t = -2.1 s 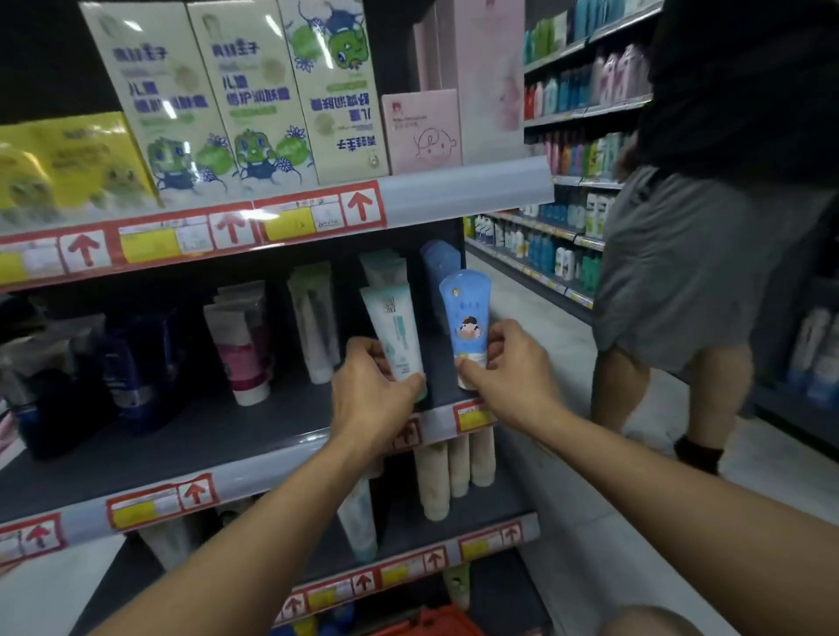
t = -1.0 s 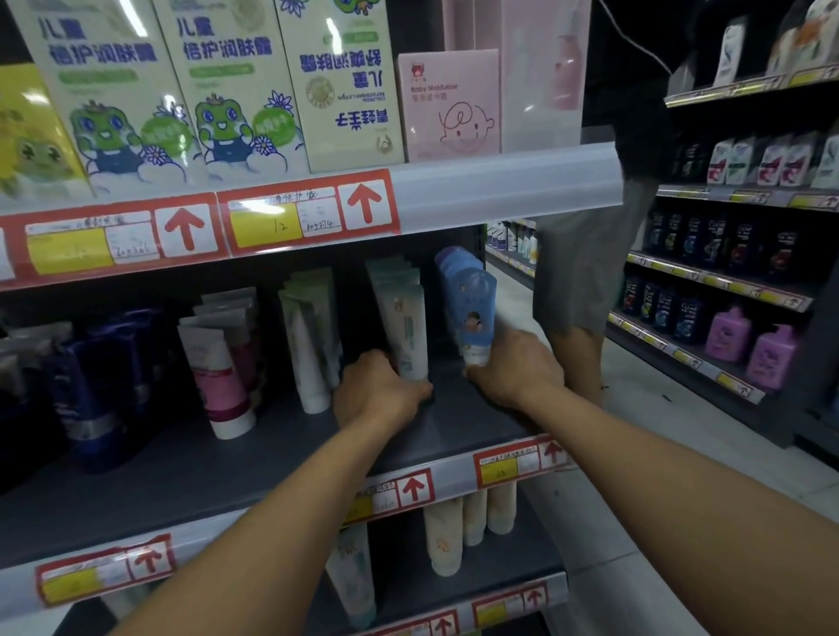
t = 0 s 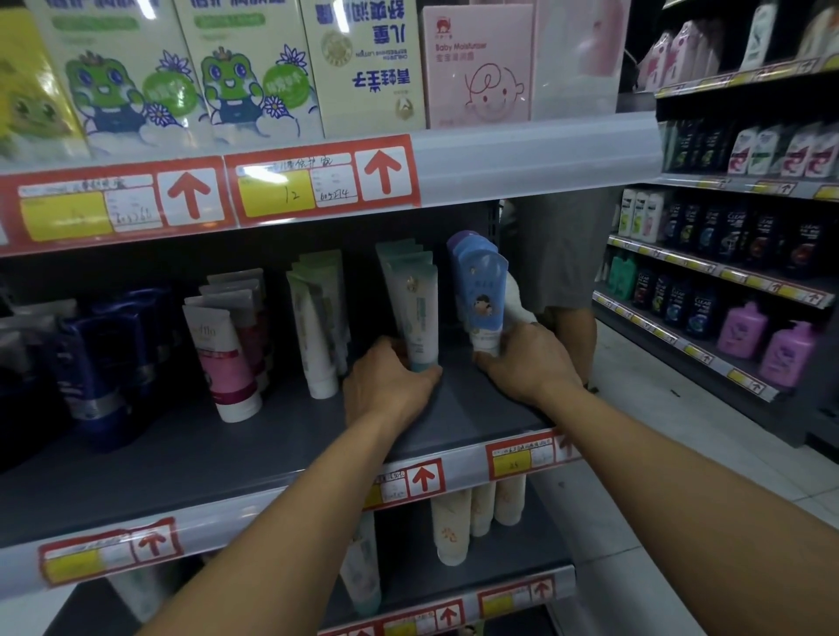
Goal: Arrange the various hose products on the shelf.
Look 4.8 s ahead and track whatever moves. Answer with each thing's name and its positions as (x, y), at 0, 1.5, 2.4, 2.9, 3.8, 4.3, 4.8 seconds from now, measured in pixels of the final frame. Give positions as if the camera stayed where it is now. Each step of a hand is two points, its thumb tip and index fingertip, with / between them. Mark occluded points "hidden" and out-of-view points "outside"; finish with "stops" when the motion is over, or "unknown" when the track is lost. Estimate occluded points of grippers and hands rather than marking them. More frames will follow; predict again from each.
dark blue Nivea tube: (89, 388) (89, 388) (89, 388) (92, 377) (104, 377) (102, 378) (88, 385)
left hand: (440, 364)/(404, 343) (164, 473)/(152, 457) outside (13, 447)/outside (15, 441)/outside (18, 439)/outside outside
right hand: (472, 353)/(497, 350) (302, 437)/(318, 424) (77, 434)/(142, 390) (68, 448)/(124, 406) (89, 441)/(134, 412) (89, 441)/(137, 410) (81, 463)/(130, 420)

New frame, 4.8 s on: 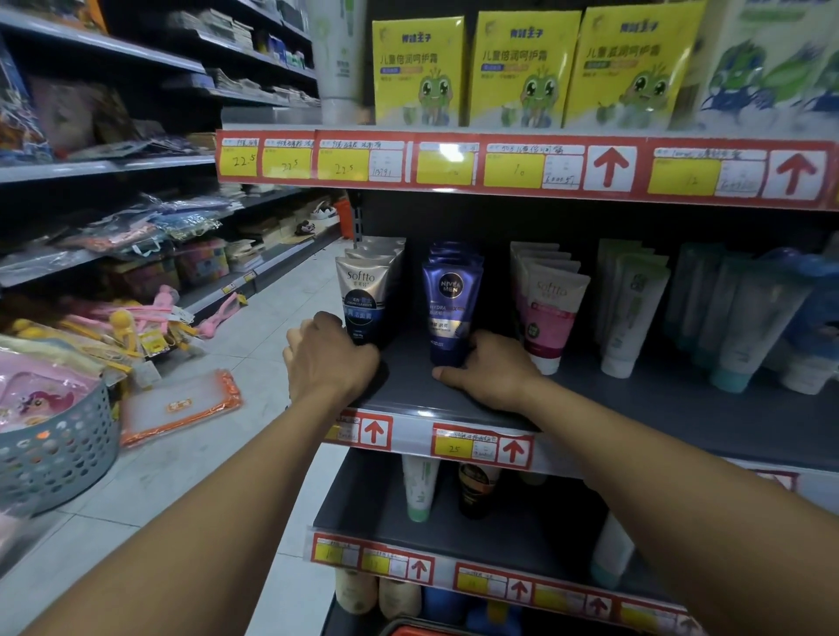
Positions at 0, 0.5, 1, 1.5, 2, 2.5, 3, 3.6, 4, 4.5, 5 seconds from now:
left hand: (364, 341)/(338, 333) (352, 345)/(338, 332) (511, 382)/(514, 361) (563, 363)/(545, 346) (563, 357)/(528, 343) (577, 357)/(528, 348) (576, 358)/(528, 349) (573, 358)/(527, 347) (575, 353)/(510, 315) (608, 373)/(606, 339) (792, 390)/(801, 366)
right hand: (431, 370)/(451, 347) (503, 393)/(506, 361) (625, 401)/(618, 389) (645, 377)/(661, 371) (611, 364)/(640, 352) (619, 367)/(638, 367) (622, 367)/(641, 369) (621, 366)/(640, 370) (616, 375)/(640, 366) (705, 398)/(696, 373) outside

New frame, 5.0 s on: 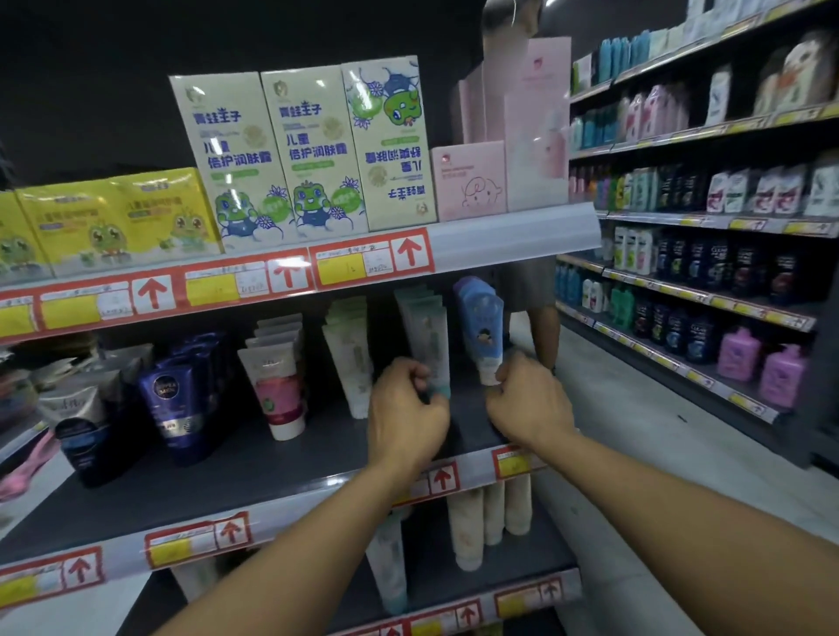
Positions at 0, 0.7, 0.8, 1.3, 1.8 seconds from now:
left hand: (436, 397)/(431, 379) (456, 390)/(414, 371) (452, 391)/(420, 375) stops
right hand: (493, 388)/(503, 381) (467, 375)/(507, 361) (472, 374)/(507, 363) (477, 376)/(502, 373) (482, 375)/(508, 370)

